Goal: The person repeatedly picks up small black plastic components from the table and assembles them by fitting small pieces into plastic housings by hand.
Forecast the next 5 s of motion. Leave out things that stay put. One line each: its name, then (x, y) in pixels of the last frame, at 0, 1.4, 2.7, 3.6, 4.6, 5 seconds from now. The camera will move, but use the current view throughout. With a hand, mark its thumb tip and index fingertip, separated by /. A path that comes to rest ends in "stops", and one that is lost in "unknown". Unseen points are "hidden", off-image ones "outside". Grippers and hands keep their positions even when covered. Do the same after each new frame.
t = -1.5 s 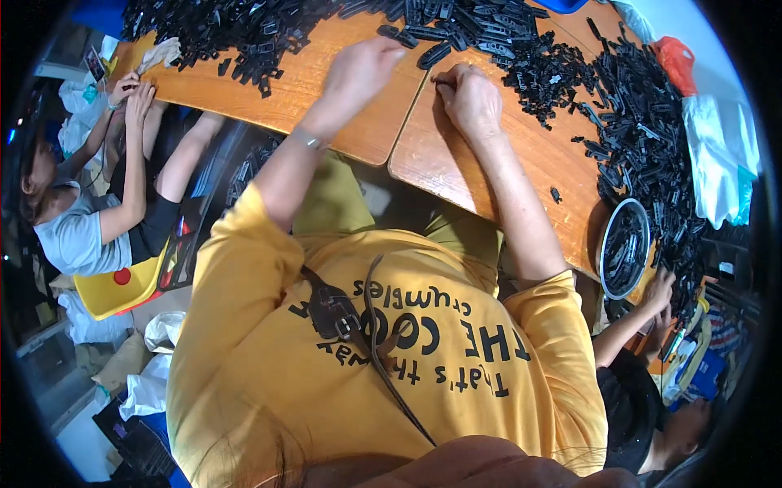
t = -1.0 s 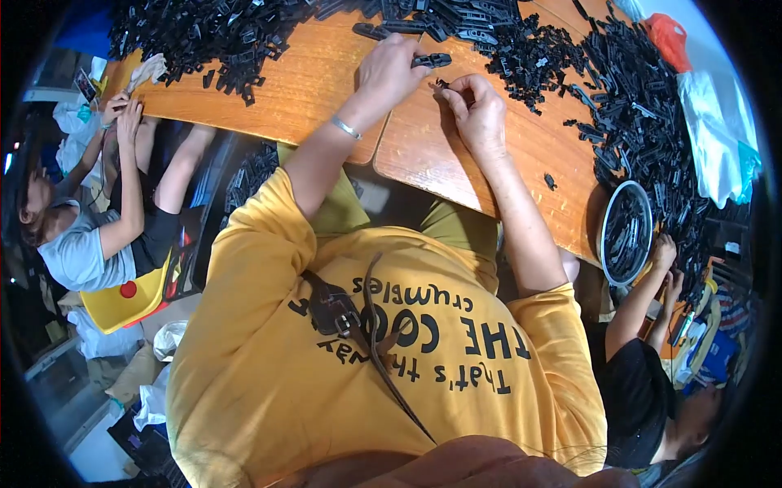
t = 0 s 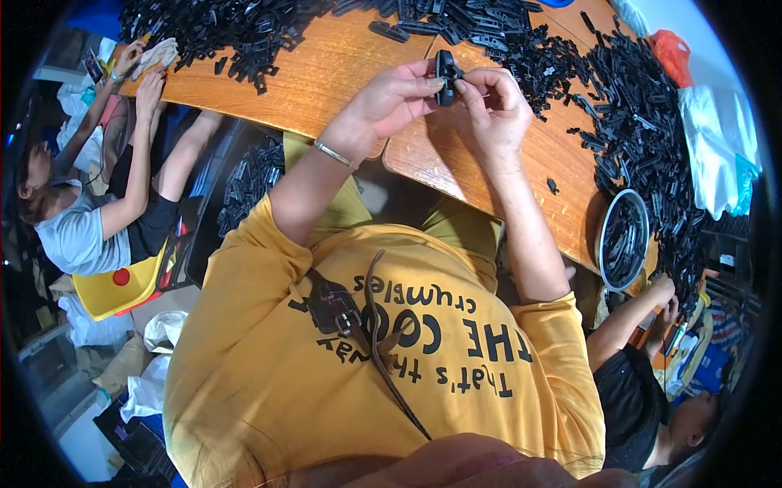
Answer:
black plastic housing: (389, 32) (389, 32) (411, 48) (431, 72) (424, 69) (309, 116)
left hand: (436, 79)/(454, 64) (269, 134)/(274, 124) (411, 58)/(410, 42) (420, 63)/(434, 55) (432, 87)/(434, 54) (309, 107)/(318, 87)
right hand: (457, 82)/(468, 81) (511, 102)/(514, 97) (440, 73)/(461, 67) (457, 76)/(464, 72) (421, 94)/(439, 93) (428, 117)/(439, 108)

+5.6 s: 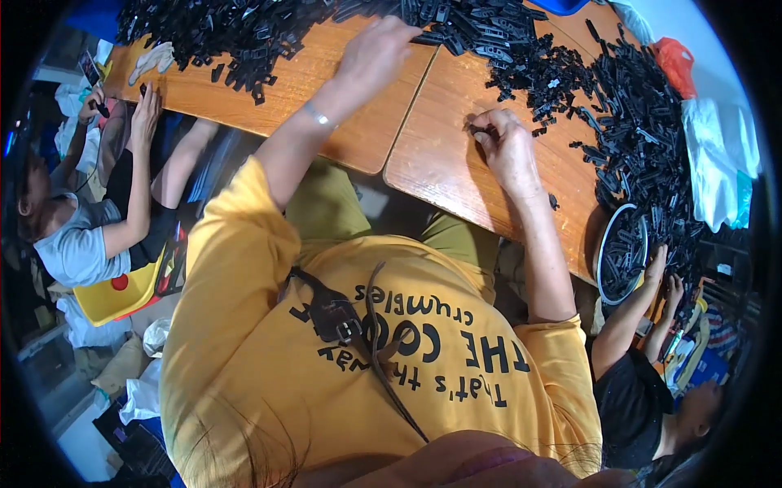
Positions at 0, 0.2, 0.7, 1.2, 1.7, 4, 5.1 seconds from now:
black plastic housing: hidden hidden (454, 67) (460, 73) (445, 87) hidden hidden
small black plastic insert: (474, 128) (465, 118) (470, 75) (474, 82) hidden hidden hidden
left hand: (412, 46)/(416, 32) (421, 42)/(424, 30) (442, 72)/(447, 65) (448, 73)/(456, 64) (445, 63)/(459, 70) (460, 85)/(459, 70) (474, 79)/(472, 72)
right hand: (482, 134)/(481, 123) (472, 128)/(474, 119) (474, 86)/(482, 84) (477, 93)/(485, 92) (475, 98)/(476, 94) (473, 94)/(482, 82) (480, 113)/(477, 107)

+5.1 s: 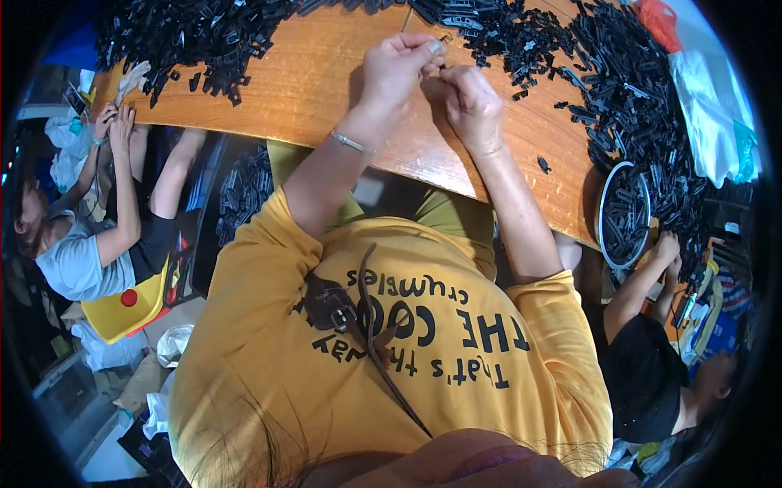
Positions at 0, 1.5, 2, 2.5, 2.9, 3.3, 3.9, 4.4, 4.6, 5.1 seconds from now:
black plastic housing: hidden (412, 48) (416, 49) (420, 69) (401, 101) (370, 146) hidden hidden hidden hidden
left hand: (439, 49)/(436, 43) (435, 103)/(444, 79) (408, 52)/(405, 33) (432, 80)/(440, 61) (419, 112)/(423, 94) (367, 151)/(374, 130) (245, 175)/(242, 170) (383, 2)/outside (388, 19)/(385, 2) (380, 54)/(378, 38)
right hand: (451, 83)/(446, 76) (444, 92)/(452, 89) (448, 102)/(454, 95) (450, 81)/(446, 75) (434, 110)/(434, 99) (382, 154)/(391, 143) (463, 74)/(472, 67) (467, 81)/(471, 76) (466, 80)/(470, 75) (448, 86)/(456, 85)

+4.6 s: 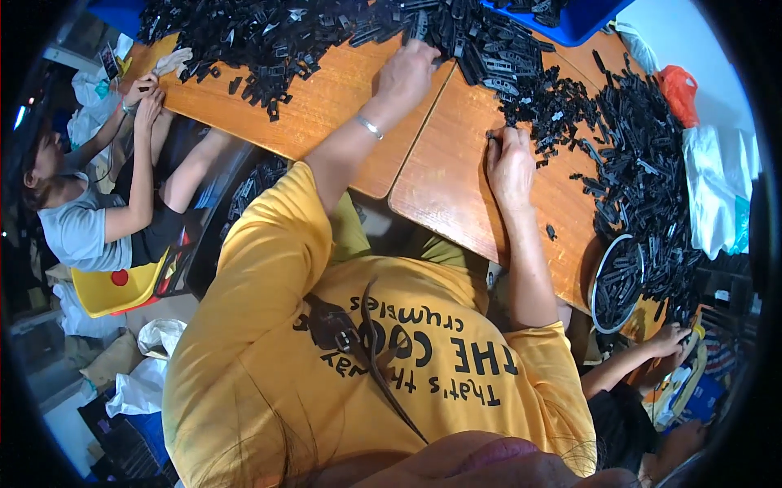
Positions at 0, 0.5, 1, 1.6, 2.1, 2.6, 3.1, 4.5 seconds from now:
black plastic housing: hidden (431, 102) (447, 107) (455, 115) (443, 128) (443, 123) (425, 128) hidden
small black plastic insert: hidden (473, 141) (464, 120) (468, 121) (458, 130) hidden hidden hidden
left hand: (433, 67)/(434, 49) (422, 103)/(423, 86) (439, 112)/(443, 98) (450, 127)/(456, 104) (434, 131)/(459, 114) (442, 139)/(452, 113) (439, 144)/(442, 122) (425, 85)/(424, 68)
right hand: (495, 140)/(499, 136) (478, 145)/(486, 145) (465, 128)/(474, 128) (468, 134)/(476, 133) (461, 139)/(470, 136) (453, 137)/(461, 136) (423, 152)/(442, 151) (497, 142)/(506, 134)

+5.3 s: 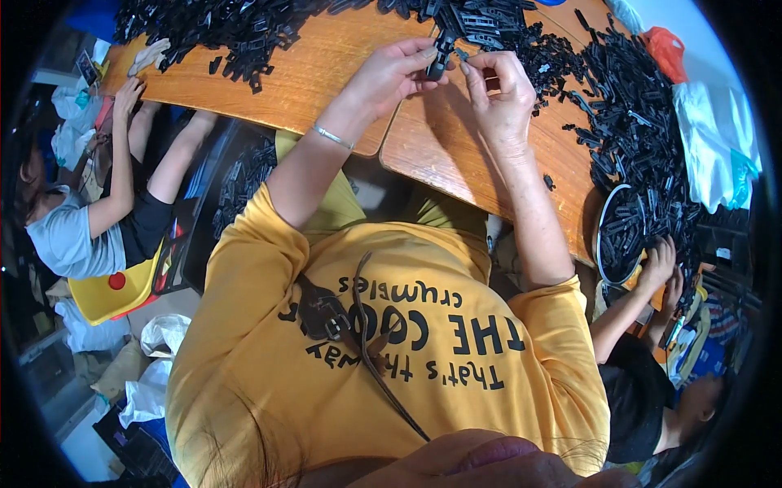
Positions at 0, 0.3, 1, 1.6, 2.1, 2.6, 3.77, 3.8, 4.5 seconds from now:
black plastic housing: (440, 56) (440, 58) (432, 78) (399, 112) hidden hidden hidden hidden hidden
black plastic housing: hidden hidden hidden hidden hidden hidden (371, 78) (371, 79) (389, 78)
small black plastic insert: hidden hidden hidden hidden (481, 91) (471, 91) (415, 109) (414, 109) (409, 80)
left hand: (430, 51)/(443, 48) (431, 52)/(443, 45) (432, 56)/(450, 63) (400, 122)/(412, 101) (277, 117)/(274, 110) (367, 11)/outside (368, 82)/(363, 74) (371, 85)/(365, 76) (397, 90)/(397, 68)
right hand: (466, 65)/(475, 67) (461, 66)/(467, 65) (462, 80)/(464, 78) (406, 125)/(419, 117) (491, 95)/(487, 85) (478, 96)/(477, 89) (422, 118)/(427, 109) (421, 118)/(427, 109) (417, 87)/(423, 82)

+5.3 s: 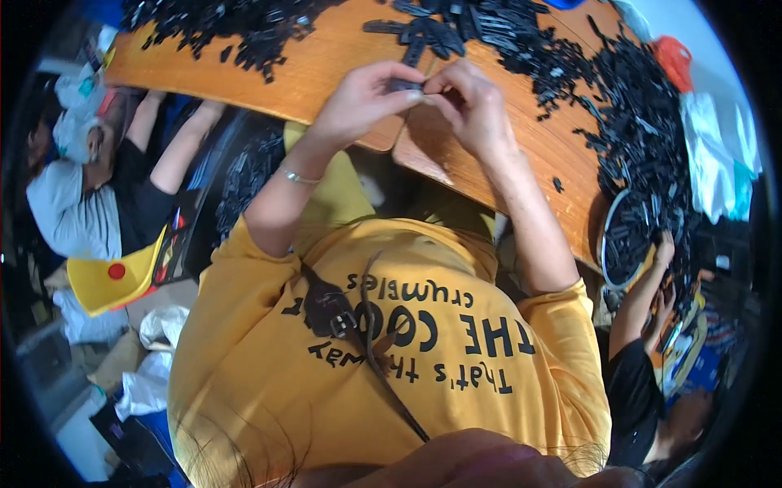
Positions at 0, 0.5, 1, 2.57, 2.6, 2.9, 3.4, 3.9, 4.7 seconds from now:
black plastic housing: (406, 85) (315, 125) hidden hidden hidden hidden hidden hidden hidden
black plastic housing: (414, 50) (414, 50) (414, 50) (428, 89) (435, 89) (418, 95) hidden hidden hidden
small black plastic insert: hidden hidden hidden hidden hidden hidden hidden (497, 101) (444, 58)
left hand: (415, 98)/(424, 81) (303, 130)/(311, 111) (416, 60)/(400, 44) (430, 77)/(440, 79) (431, 83)/(440, 83) (420, 104)/(432, 84) (272, 127)/(274, 119) (420, 34)/(412, 21) (435, 63)/(437, 46)
right hand: (426, 98)/(434, 87) (460, 114)/(463, 100) (525, 116)/(527, 110) (454, 92)/(454, 85) (453, 94)/(453, 87) (424, 109)/(437, 98) (558, 112)/(554, 103) (500, 108)/(507, 103) (450, 66)/(456, 63)

